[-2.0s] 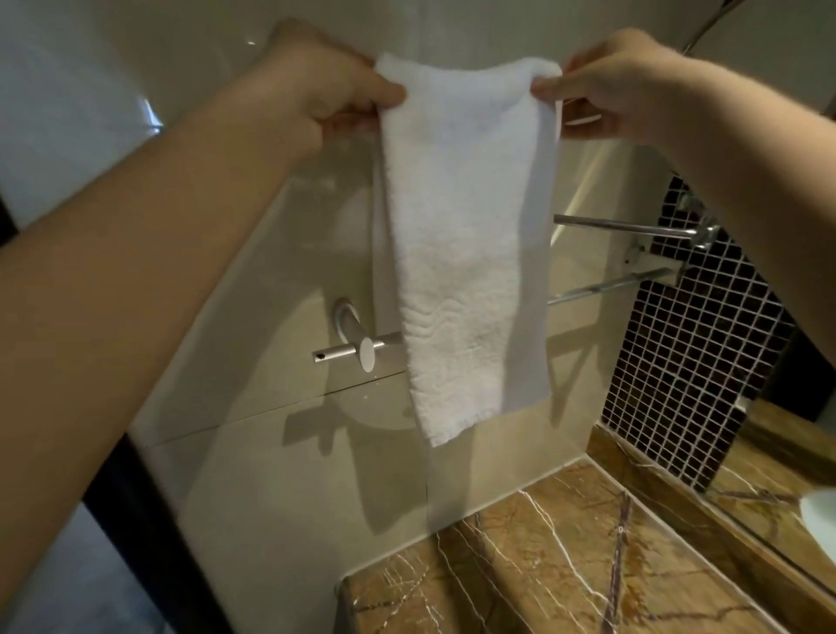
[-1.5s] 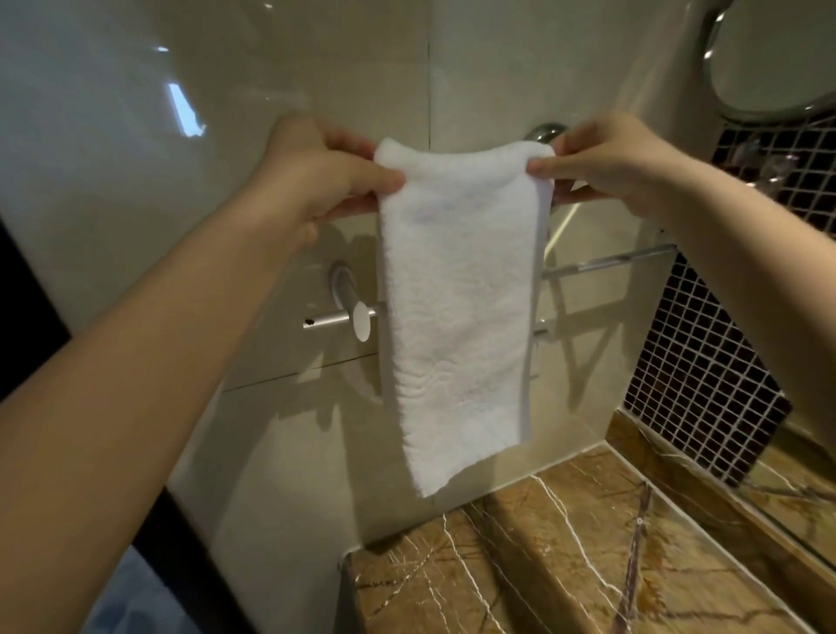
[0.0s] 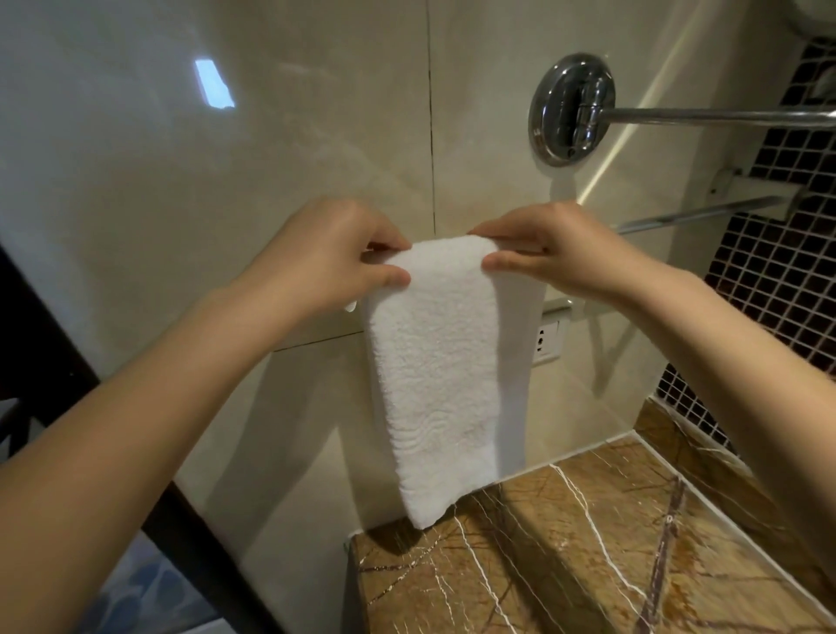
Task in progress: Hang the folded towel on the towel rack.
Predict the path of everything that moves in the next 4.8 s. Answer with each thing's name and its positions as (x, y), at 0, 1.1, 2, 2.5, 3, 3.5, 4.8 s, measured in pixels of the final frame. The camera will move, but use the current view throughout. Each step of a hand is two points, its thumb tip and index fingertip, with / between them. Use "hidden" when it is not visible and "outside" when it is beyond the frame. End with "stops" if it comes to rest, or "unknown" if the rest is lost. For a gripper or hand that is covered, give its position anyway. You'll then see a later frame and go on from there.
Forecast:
white hand towel: (451, 373) (452, 355) (451, 354) (447, 340) (445, 329) stops
left hand: (414, 268)/(419, 234) (403, 335)/(393, 336) (431, 447)/(423, 428) (431, 474)/(420, 454) (438, 517)/(421, 488) (425, 506)/(417, 490) (413, 510)/(405, 506)
right hand: (478, 260)/(464, 231) (504, 298)/(506, 299) (501, 412)/(498, 399) (489, 451)/(484, 428) (482, 479)/(478, 447) (486, 475)/(483, 467) (406, 526)/(407, 519)

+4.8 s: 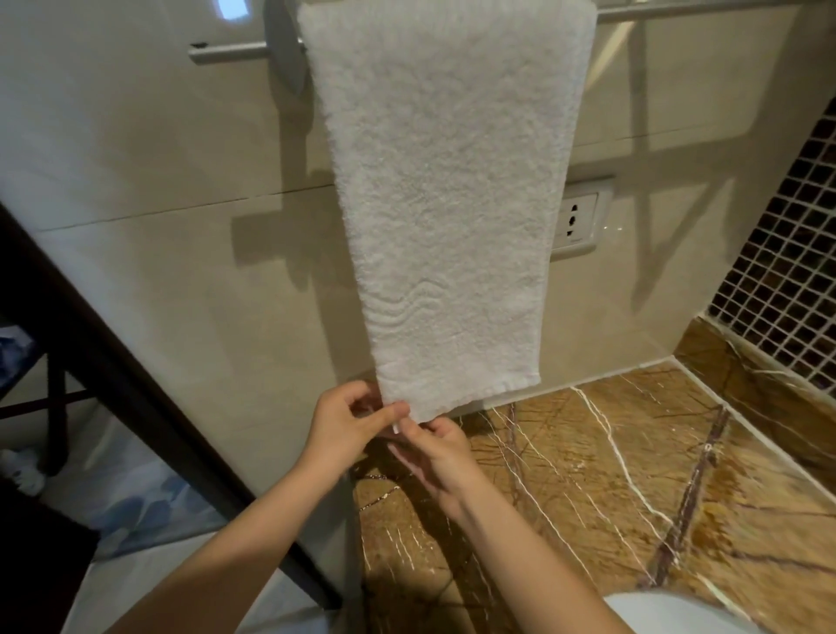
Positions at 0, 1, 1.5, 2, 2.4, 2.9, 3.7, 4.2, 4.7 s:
white hand towel: (448, 203) (456, 214) (480, 207) (553, 186) (613, 181) (682, 175) (762, 154) (783, 154) (770, 178)
left hand: (406, 410)/(397, 405) (355, 11)/outside (428, 19)/outside (550, 13)/outside (632, 12)/outside outside outside outside outside
right hand: (397, 425)/(401, 423) (402, 423)/(404, 424) (426, 408)/(426, 412) (478, 385)/(477, 394) (524, 381)/(527, 377) (580, 368)/(586, 363) (630, 341)/(634, 337) (648, 339)/(652, 336) (815, 251)/outside

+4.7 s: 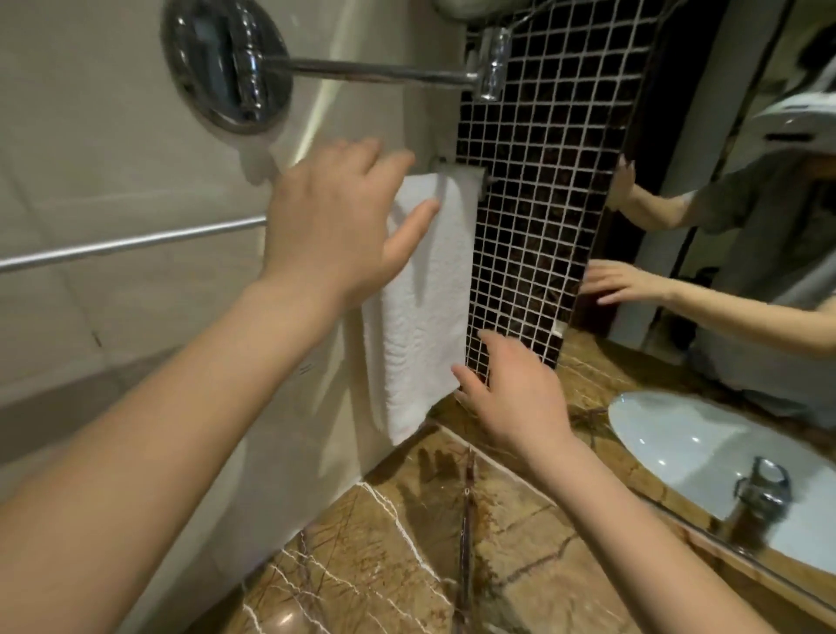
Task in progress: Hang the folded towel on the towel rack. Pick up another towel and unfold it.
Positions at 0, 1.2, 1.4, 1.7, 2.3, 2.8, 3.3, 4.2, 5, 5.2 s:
left hand: (430, 196)/(399, 159) outside unknown
right hand: (454, 359)/(480, 327) outside unknown

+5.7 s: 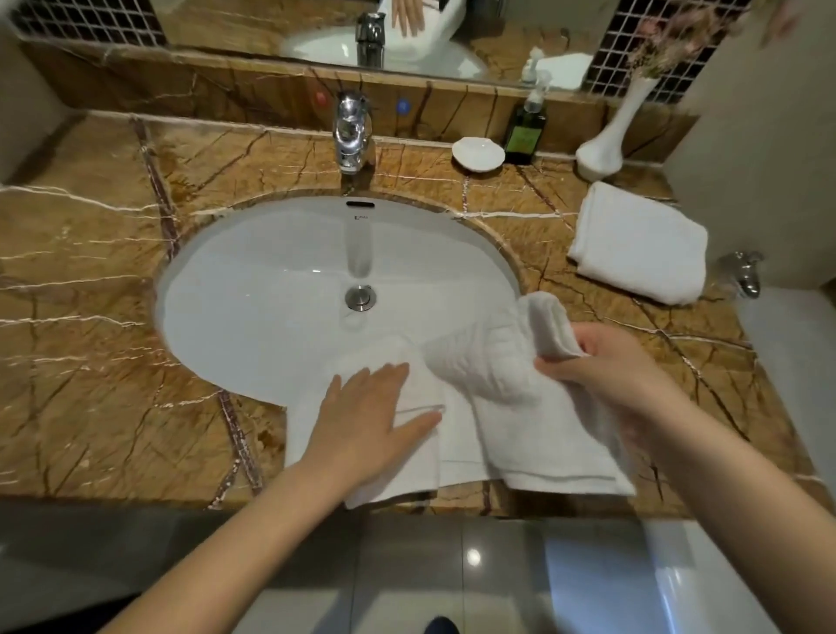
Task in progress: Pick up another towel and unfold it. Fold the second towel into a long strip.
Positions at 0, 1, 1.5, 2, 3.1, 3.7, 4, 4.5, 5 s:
white hand towel: (464, 412) (478, 436) (451, 449) (487, 444) (356, 447) (353, 447) (373, 430) (385, 420) (389, 426)
left hand: (443, 413)/(408, 363) (376, 384)/(377, 374) (220, 446)/(205, 423) (309, 413)/(253, 398) (101, 391)/(87, 367) (352, 439)/(368, 395) (364, 421)/(373, 385) (484, 466)/(471, 445) (489, 446)/(471, 447)
right hand: (534, 367)/(545, 371) (499, 433)/(496, 384) (522, 447)/(521, 398) (363, 463)/(352, 415) (308, 464)/(304, 409) (465, 432)/(471, 383) (471, 395)/(468, 352) (513, 458)/(519, 430) (527, 445)/(529, 442)

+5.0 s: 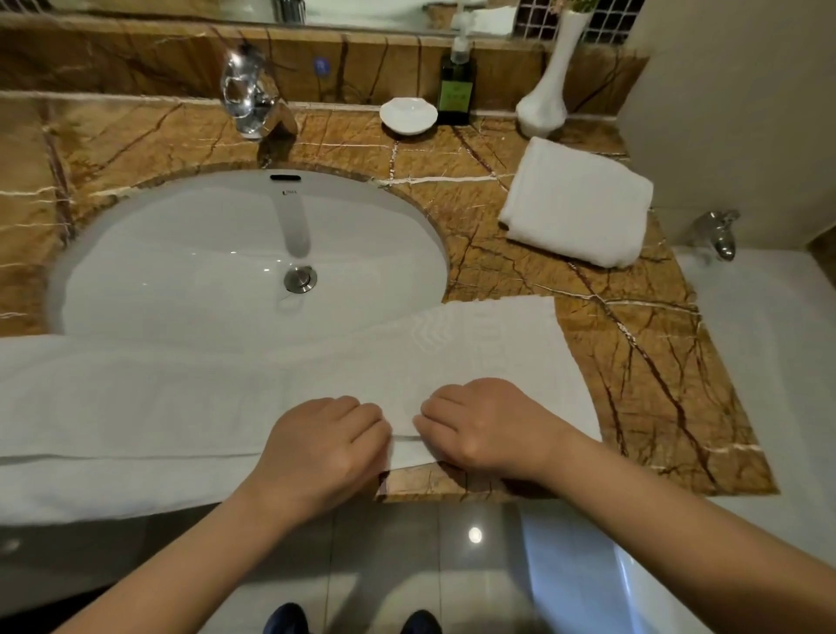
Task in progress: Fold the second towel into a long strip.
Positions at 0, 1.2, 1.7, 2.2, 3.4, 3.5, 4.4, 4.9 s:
white hand towel: (281, 412) (322, 406) (316, 396) (304, 401) (253, 420) (255, 423) (217, 421) (198, 426)
left hand: (384, 429)/(370, 430) (362, 439)/(350, 416) (353, 442)/(348, 439) (366, 418)/(359, 431) (115, 442)/(115, 429) (104, 443)/(106, 429) (5, 497)/(7, 476) outside
right hand: (436, 425)/(437, 422) (580, 421)/(570, 413) (582, 443)/(584, 447) (571, 415)/(569, 410) (249, 416)/(240, 414) (268, 445)/(252, 444) (148, 441)/(153, 433) (133, 464)/(116, 465)

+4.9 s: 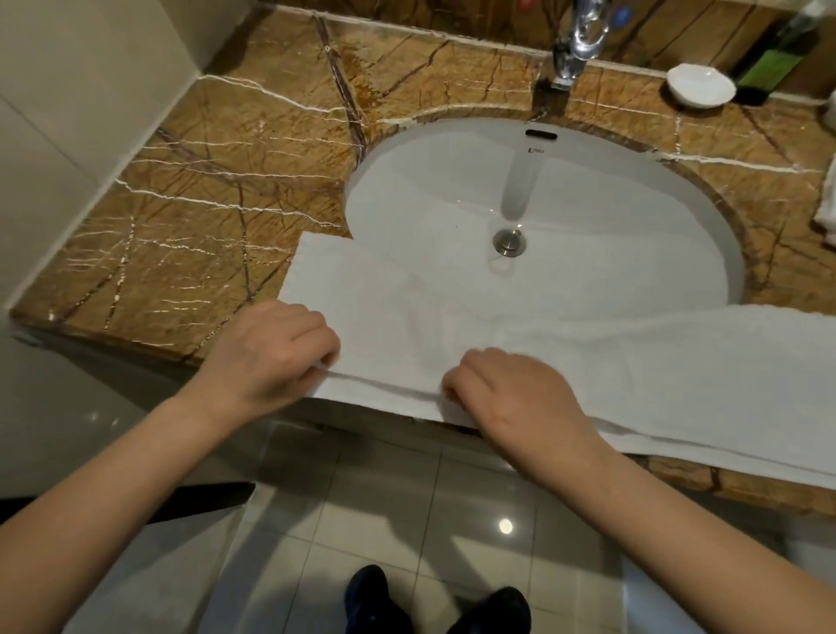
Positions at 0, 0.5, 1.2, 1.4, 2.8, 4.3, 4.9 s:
white hand towel: (562, 373) (555, 377) (551, 387) (534, 388) (551, 364) (544, 370) (595, 387)
left hand: (314, 341)/(318, 357) (292, 358)/(293, 382) (368, 332)/(362, 274) (338, 326)/(334, 268) (528, 386)/(509, 389) (653, 398)/(649, 357) (710, 416)/(704, 356)
right hand: (473, 392)/(463, 390) (452, 422)/(440, 416) (474, 368)/(521, 316) (486, 361)/(519, 304) (618, 425)/(619, 407) (808, 412)/(779, 367) (827, 406)/outside

